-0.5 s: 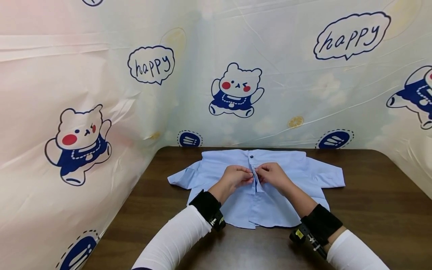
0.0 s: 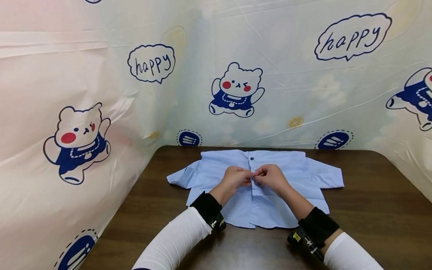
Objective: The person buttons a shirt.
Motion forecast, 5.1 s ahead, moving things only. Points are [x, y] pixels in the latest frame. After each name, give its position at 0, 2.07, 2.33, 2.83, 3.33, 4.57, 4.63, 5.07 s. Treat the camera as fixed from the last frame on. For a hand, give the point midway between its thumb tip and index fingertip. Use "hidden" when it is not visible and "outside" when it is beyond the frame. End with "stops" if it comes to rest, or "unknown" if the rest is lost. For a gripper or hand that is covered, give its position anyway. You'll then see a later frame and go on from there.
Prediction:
light blue short-sleeved shirt: [256, 189] [255, 188] [255, 187] [254, 182] hidden [253, 183] stops
left hand: [247, 174] [203, 184] [204, 183] [204, 179] unknown
right hand: [248, 178] [297, 190] [298, 189] [296, 185] unknown

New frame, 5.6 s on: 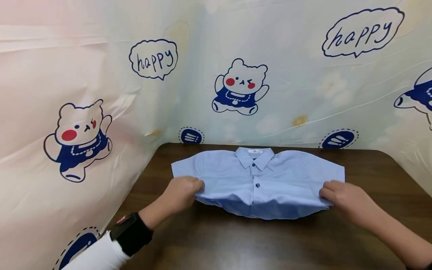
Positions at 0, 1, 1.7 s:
light blue short-sleeved shirt: [257, 184] [258, 197] [258, 196]
right hand: [320, 200] [323, 234] [297, 196]

